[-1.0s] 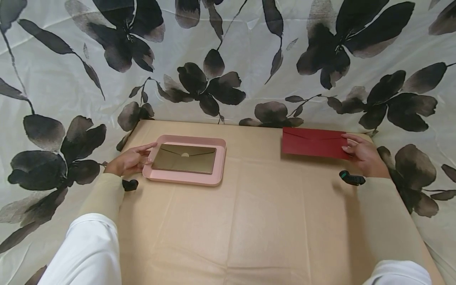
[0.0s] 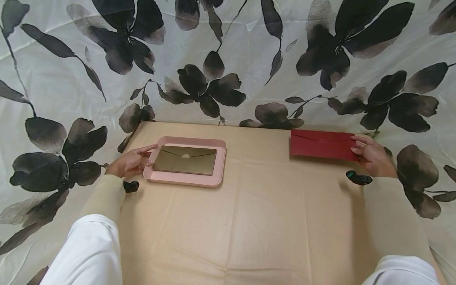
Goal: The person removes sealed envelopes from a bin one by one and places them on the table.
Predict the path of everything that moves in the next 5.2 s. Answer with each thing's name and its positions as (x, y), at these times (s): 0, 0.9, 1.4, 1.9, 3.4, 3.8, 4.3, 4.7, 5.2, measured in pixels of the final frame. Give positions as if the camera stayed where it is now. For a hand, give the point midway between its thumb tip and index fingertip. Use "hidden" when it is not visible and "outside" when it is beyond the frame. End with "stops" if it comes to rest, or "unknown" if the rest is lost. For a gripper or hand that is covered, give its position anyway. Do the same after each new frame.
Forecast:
red envelope: (324, 145) (332, 146) (335, 146) hidden (335, 150) stops
right hand: (351, 139) (360, 138) (364, 139) unknown

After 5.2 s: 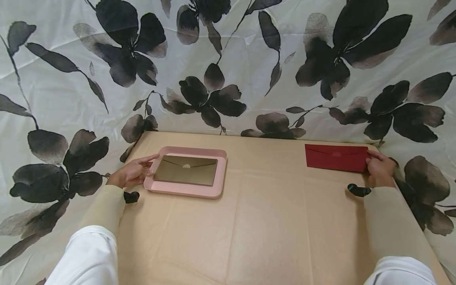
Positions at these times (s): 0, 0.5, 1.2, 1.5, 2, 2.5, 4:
right hand: (371, 155) (372, 156) (375, 154) (374, 153) (364, 152) (351, 150) (314, 150)

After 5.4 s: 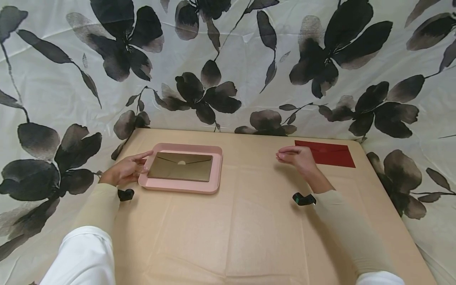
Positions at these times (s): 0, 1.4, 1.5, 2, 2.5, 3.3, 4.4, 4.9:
right hand: (278, 153) (256, 157) (254, 158) (243, 160) (234, 162) (213, 163) (205, 157) (206, 157)

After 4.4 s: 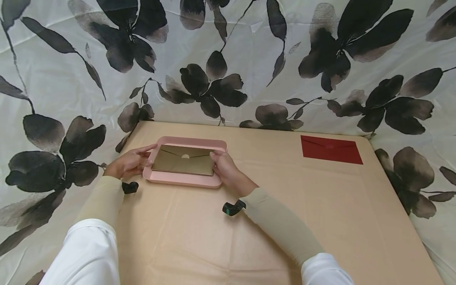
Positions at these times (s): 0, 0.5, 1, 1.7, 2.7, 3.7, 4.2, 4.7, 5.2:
gold envelope: (184, 160) (184, 159) (184, 157) (182, 156) (185, 156) (190, 155) (193, 154) (198, 153) (203, 153)
right hand: (210, 152) (211, 152) (212, 150) (203, 150) (207, 149) (213, 148) (216, 147) (221, 146) (225, 146)

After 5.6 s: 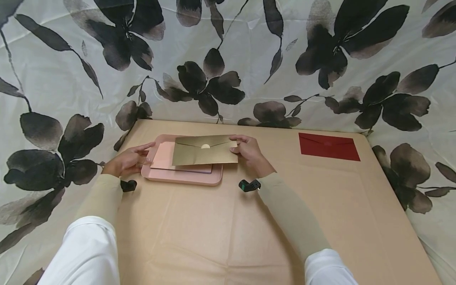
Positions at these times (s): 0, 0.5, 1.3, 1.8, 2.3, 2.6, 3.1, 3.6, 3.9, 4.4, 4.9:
gold envelope: (205, 150) (210, 150) (220, 148) (226, 148) (233, 147) (237, 145) (243, 144) (248, 141) (251, 140) (255, 138) (261, 136)
right hand: (228, 143) (233, 142) (243, 141) (248, 141) (256, 140) (260, 139) (266, 138) (271, 136) (273, 135) (278, 132) (283, 131)

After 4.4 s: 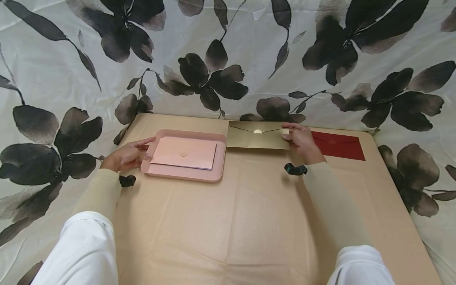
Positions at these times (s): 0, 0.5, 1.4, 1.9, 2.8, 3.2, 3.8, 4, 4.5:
gold envelope: (258, 135) (264, 134) (272, 133) (275, 134) (273, 136) stops
right hand: (281, 130) (287, 128) (296, 129) (297, 130) (297, 131) (297, 131) (296, 133) stops

